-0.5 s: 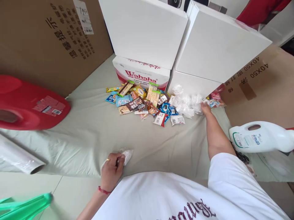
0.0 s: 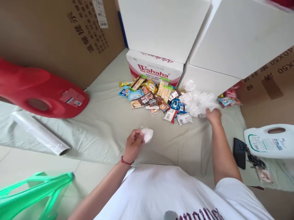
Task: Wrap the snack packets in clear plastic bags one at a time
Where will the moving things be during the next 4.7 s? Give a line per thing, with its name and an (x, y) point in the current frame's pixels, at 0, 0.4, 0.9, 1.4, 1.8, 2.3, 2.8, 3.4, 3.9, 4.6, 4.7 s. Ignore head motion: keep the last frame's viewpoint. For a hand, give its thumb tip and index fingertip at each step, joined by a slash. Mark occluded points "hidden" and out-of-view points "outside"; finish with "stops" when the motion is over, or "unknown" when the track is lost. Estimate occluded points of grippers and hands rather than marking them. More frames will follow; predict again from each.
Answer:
clear plastic bag: (147, 134) (156, 140) (157, 138) (159, 139) (163, 140) (167, 141) (170, 137) (171, 140) (175, 138) (164, 134) (163, 137)
left hand: (143, 134)/(141, 134) (152, 134)/(153, 136) (145, 135)/(147, 133) (157, 135)/(154, 139) (158, 137)/(153, 137) (152, 136)/(149, 136) (161, 136)/(157, 138) (165, 146)/(161, 129) (164, 136)/(159, 136) (156, 136)/(154, 138) (154, 140)/(152, 143)

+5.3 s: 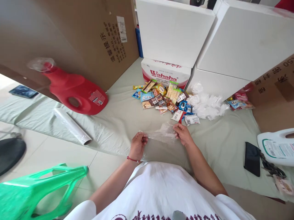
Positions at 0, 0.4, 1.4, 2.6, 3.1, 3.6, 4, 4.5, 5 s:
clear plastic bag: (161, 133) (166, 134) (158, 140) (157, 138) (152, 134) (158, 136) (164, 139) stops
left hand: (144, 133)/(143, 136) (159, 136)/(157, 135) (140, 131)/(143, 131) (133, 122)/(134, 127) (131, 134)/(135, 133) (147, 125)/(151, 120) (149, 132)/(150, 130) (148, 131)/(149, 123) (147, 129)/(149, 121)
right hand: (173, 126)/(175, 128) (168, 127)/(171, 128) (175, 132)/(174, 133) (180, 127)/(179, 129) (171, 132)/(170, 137) (171, 137)/(175, 141) (179, 141)/(180, 145) (181, 138)/(180, 138) (184, 127)/(183, 127)

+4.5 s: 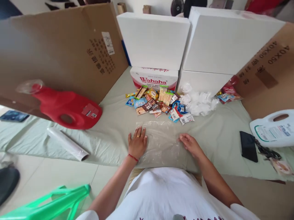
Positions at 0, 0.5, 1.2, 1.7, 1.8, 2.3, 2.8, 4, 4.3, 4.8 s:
clear plastic bag: (161, 142) (161, 140) (159, 144) (161, 148) (163, 149) (163, 149) (164, 149) (152, 145) (157, 147) (157, 136)
brown and white snack packet: (149, 105) (149, 105) (165, 115) (156, 136) stops
dark brown snack packet: (155, 108) (155, 108) (155, 108) (155, 108) (155, 108) (152, 110) (154, 134) (157, 138) stops
left hand: (146, 136)/(146, 128) (145, 134)/(146, 126) (146, 135)/(146, 126) (146, 135)/(146, 126) (146, 135)/(146, 126) (146, 135)/(146, 126) (146, 134)/(146, 126) (135, 137)/(134, 126) (141, 168)/(143, 156) (138, 135)/(138, 138)
right hand: (179, 137)/(178, 138) (180, 127)/(180, 127) (169, 113)/(168, 112) (163, 132)/(163, 131) (162, 127)/(161, 127) (152, 112)/(151, 110) (153, 138)/(151, 129) (166, 150)/(163, 140) (174, 156)/(170, 155) (173, 132)/(172, 134)

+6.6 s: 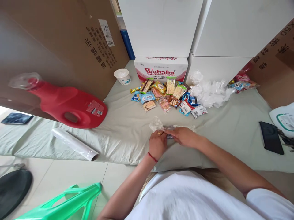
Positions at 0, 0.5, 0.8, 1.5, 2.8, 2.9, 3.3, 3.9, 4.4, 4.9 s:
clear plastic bag: (168, 130) (170, 132) (173, 132) (176, 134) (187, 134) (199, 128) (255, 105) (248, 81) (247, 91) (247, 91)
brown and white snack packet: (169, 134) (166, 134) (166, 134) (174, 135) (186, 134) (198, 128) (255, 105) (251, 97) (247, 91) (247, 91)
dark brown snack packet: (170, 133) (170, 132) (170, 132) (177, 134) (190, 133) (200, 126) (256, 104) hidden hidden hidden
clear plastic bag: hidden hidden hidden hidden hidden hidden hidden hidden (208, 95) (178, 135)
left hand: (165, 137)/(169, 135) (149, 132)/(149, 132) (156, 127)/(151, 128) (164, 131)/(169, 129) (181, 150)/(192, 142) (171, 146)/(178, 141) (147, 143)/(147, 140) (148, 142)/(148, 140) (145, 144)/(147, 143) (178, 138)/(172, 132)
right hand: (173, 136)/(165, 132) (175, 139)/(164, 137) (172, 140)/(162, 137) (183, 133)/(185, 128) (194, 136)/(190, 133) (207, 129)/(204, 127) (254, 101)/(259, 102) (238, 82)/(237, 85) (208, 86)/(208, 87) (186, 133)/(187, 135)

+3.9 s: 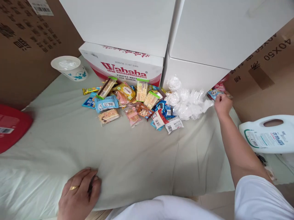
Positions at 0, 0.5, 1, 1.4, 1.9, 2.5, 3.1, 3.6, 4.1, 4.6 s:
clear plastic bag: (225, 96) (223, 104) stops
brown and white snack packet: (225, 111) (223, 104) stops
clear plastic bag: hidden (184, 111) (140, 168) (146, 169) (139, 172) (141, 162) (142, 160) (149, 154) (136, 176) (137, 154)
left hand: (97, 176)/(98, 173) (92, 180)/(96, 177) (138, 174)/(135, 159) (130, 169)/(127, 168) (115, 174)/(119, 164) (149, 179)/(139, 165) (106, 208)/(104, 200) (141, 162)/(143, 163) (96, 164)/(97, 167) (89, 153)/(84, 151)
right hand: (216, 95)/(215, 98) (184, 100)/(185, 100) (149, 170)/(153, 166) (159, 172)/(162, 160) (162, 169)/(160, 165) (156, 168)/(153, 162) (163, 160)/(162, 157) (166, 163)/(160, 152) (168, 156)/(167, 154) (159, 139)/(161, 139)

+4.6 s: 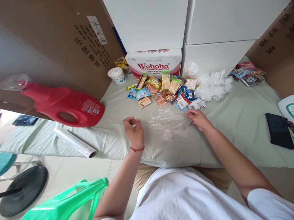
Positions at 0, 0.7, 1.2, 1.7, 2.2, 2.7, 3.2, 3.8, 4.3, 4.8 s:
clear plastic bag: (168, 124) (169, 130) (168, 132) (170, 136) (174, 138) (165, 139) (166, 136) (167, 135) (164, 142) (164, 141)
green-edged cracker packet: (175, 85) (175, 85) (175, 85) (175, 85) (175, 85) (175, 85) (175, 85) (174, 100) (159, 127) (163, 123)
left hand: (139, 119)/(136, 118) (147, 150)/(155, 146) (168, 122)/(170, 115) (153, 134)/(150, 130) (164, 128)/(165, 120) (156, 126)/(155, 118) (152, 124)/(148, 116) (150, 123)/(149, 115) (148, 124)/(149, 117) (146, 126)/(146, 118)
right hand: (184, 114)/(185, 116) (185, 114)/(188, 116) (186, 123)/(187, 110) unknown

